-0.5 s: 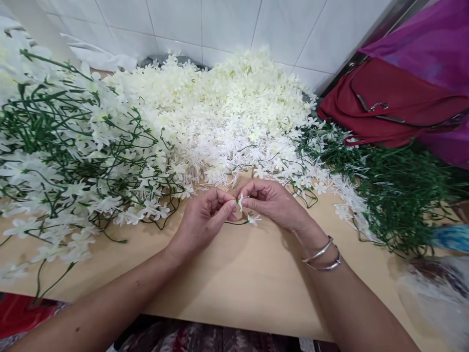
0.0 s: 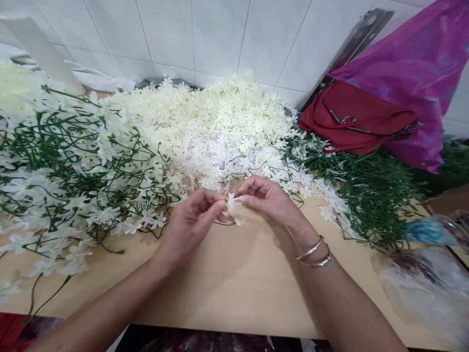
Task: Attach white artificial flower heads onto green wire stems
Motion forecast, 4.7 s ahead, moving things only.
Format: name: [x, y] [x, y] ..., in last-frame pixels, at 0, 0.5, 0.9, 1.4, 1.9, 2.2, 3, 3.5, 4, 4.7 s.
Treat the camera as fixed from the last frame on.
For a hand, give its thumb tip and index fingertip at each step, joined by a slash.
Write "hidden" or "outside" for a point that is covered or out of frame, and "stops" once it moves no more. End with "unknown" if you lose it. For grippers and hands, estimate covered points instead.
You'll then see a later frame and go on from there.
green wire stem: hidden [243, 187] [253, 177] [269, 162] [252, 173] [227, 183] [227, 234] [219, 225] stops
white flower head: hidden hidden hidden hidden hidden hidden [253, 178] [237, 187] [228, 191] [230, 188]
right hand: [239, 195]/[242, 192] [245, 187]/[239, 187] [249, 186]/[248, 194] [281, 159]/[279, 167] [257, 171]/[256, 173] [235, 192]/[227, 189] [254, 178]/[255, 169] [237, 190]/[235, 183] [241, 193]/[239, 188] [239, 185]/[241, 185]

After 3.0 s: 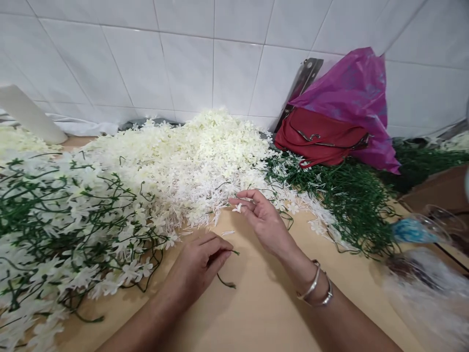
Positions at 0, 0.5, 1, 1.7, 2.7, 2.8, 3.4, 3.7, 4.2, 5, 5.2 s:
green wire stem: [219, 275] [211, 265] [211, 265] [211, 265] [211, 265] [211, 265] [229, 278] [227, 262] [220, 259] stops
white flower head: [239, 207] [223, 220] [214, 226] [216, 223] [221, 223] [219, 223] [246, 203] [235, 216] [227, 230] [223, 235] [226, 232]
left hand: [227, 249]/[235, 250] [219, 226]/[217, 217] [217, 223]/[211, 226] [216, 220]/[212, 225] [219, 224]/[218, 227] [220, 225]/[219, 228] [237, 293]/[237, 294] [233, 246]/[233, 247] [229, 234]/[223, 236] [222, 236]/[222, 241] [224, 236]/[224, 236]
right hand: [239, 207]/[239, 197] [224, 223]/[220, 216] [229, 224]/[226, 219] [225, 218]/[227, 218] [221, 223]/[222, 219] [219, 225]/[219, 219] [242, 202]/[247, 203] [233, 217]/[242, 212] [225, 230]/[232, 225] [220, 237]/[228, 234] [222, 234]/[230, 229]

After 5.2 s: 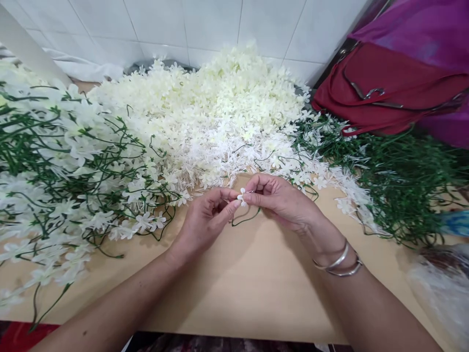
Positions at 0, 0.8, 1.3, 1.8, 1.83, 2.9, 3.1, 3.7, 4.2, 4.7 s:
green wire stem: [234, 224] [235, 220] [236, 221] [232, 247] [229, 246] [225, 243] stops
white flower head: [243, 197] [241, 198] [240, 197] [256, 228] stops
green wire stem: hidden hidden hidden hidden hidden [233, 190] [226, 194] [222, 208] stops
left hand: [240, 201]/[240, 201] [235, 199]/[234, 206] [235, 199]/[234, 206] [244, 216]/[247, 216] [242, 212]/[245, 212] [229, 182]/[227, 174] [230, 184]/[226, 176] [228, 191]/[229, 192] [218, 166]/[224, 161] [229, 162]/[227, 157]
right hand: [240, 197]/[248, 194] [237, 194]/[244, 195] [236, 195]/[243, 194] [270, 165]/[264, 164] [269, 166]/[263, 167] [253, 186]/[249, 184] [255, 190]/[255, 195] [251, 182]/[251, 187] [257, 174]/[256, 179] [253, 175]/[253, 179]

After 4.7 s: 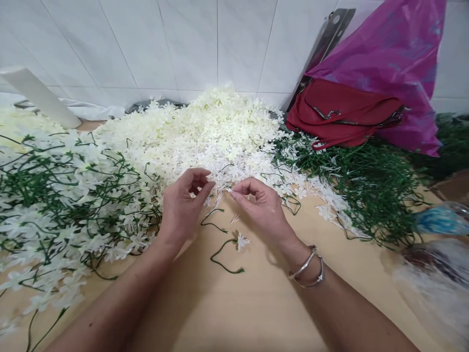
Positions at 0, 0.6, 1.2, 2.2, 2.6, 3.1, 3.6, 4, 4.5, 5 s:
green wire stem: [214, 258] [214, 258] [214, 258] [235, 255] [240, 263] [221, 251] [211, 259] [217, 263] [218, 262] [219, 268]
white flower head: [243, 242] [243, 242] [243, 242] [243, 242] [253, 270] [244, 242] [242, 266] [247, 270] [246, 264] [249, 270]
white flower head: [211, 182] [225, 192] [230, 191] [249, 180] [238, 191] [256, 176] [235, 232] [236, 234] [236, 234] [234, 239]
left hand: [212, 182]/[210, 177] [227, 192]/[226, 193] [228, 195]/[227, 195] [241, 272]/[240, 280] [240, 265]/[245, 267] [228, 237]/[231, 233] [222, 229]/[224, 234] [227, 235]/[230, 238] [229, 236]/[231, 240] [229, 238]/[229, 246]
right hand: [233, 192]/[233, 195] [232, 194]/[234, 197] [232, 192]/[232, 190] [246, 180]/[252, 178] [236, 194]/[240, 192] [253, 175]/[260, 175] [233, 230]/[237, 228] [233, 232]/[239, 231] [233, 232]/[238, 233] [231, 235]/[236, 237]

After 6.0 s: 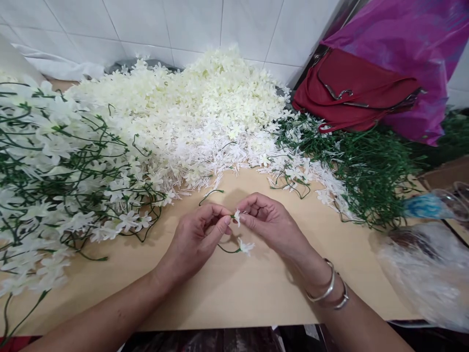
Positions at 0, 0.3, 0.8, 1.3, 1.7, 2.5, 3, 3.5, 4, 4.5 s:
green wire stem: [204, 199] [204, 199] [204, 199] [204, 199] [212, 204] [222, 222] [225, 219] [224, 225] [216, 214] [225, 241]
green wire stem: hidden hidden hidden hidden hidden [257, 164] [252, 179] [241, 195] stops
left hand: [230, 218]/[231, 221] [230, 219]/[230, 225] [220, 213]/[222, 215] [162, 198]/[170, 173] [205, 198]/[211, 193] [221, 205]/[229, 207] [221, 203]/[226, 206] [224, 209]/[228, 210] [217, 199]/[220, 202] [229, 220]/[234, 224]
right hand: [235, 215]/[238, 211] [233, 216]/[240, 217] [248, 206]/[248, 200] [250, 196]/[251, 199] [231, 173]/[229, 168] [257, 174]/[256, 175] [252, 187]/[251, 183] [243, 197]/[242, 194] [256, 182]/[261, 183] [265, 179]/[269, 177]

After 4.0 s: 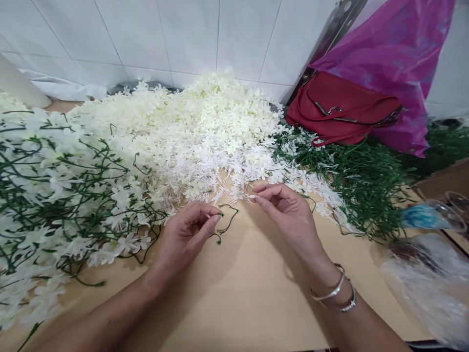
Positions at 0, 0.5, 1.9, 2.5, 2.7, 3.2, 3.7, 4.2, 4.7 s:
green wire stem: [215, 233] [226, 262] [218, 254] stops
white flower head: hidden hidden [243, 204] [246, 204] [248, 202] [249, 201] [267, 191] [272, 199] [265, 197]
left hand: [216, 217]/[219, 219] [229, 238]/[234, 242] [233, 206]/[239, 203] [251, 205]/[247, 202] [252, 210]/[248, 203] [239, 202]/[234, 188] [223, 203]/[228, 200] [219, 199]/[221, 205] [233, 203]/[227, 205]
right hand: [255, 199]/[259, 200] [263, 196]/[267, 194] [251, 203]/[250, 205] [252, 203]/[249, 208] [253, 203]/[252, 201] [254, 203]/[254, 208] [260, 192]/[266, 196] [272, 197]/[270, 201] [265, 196]/[263, 203]

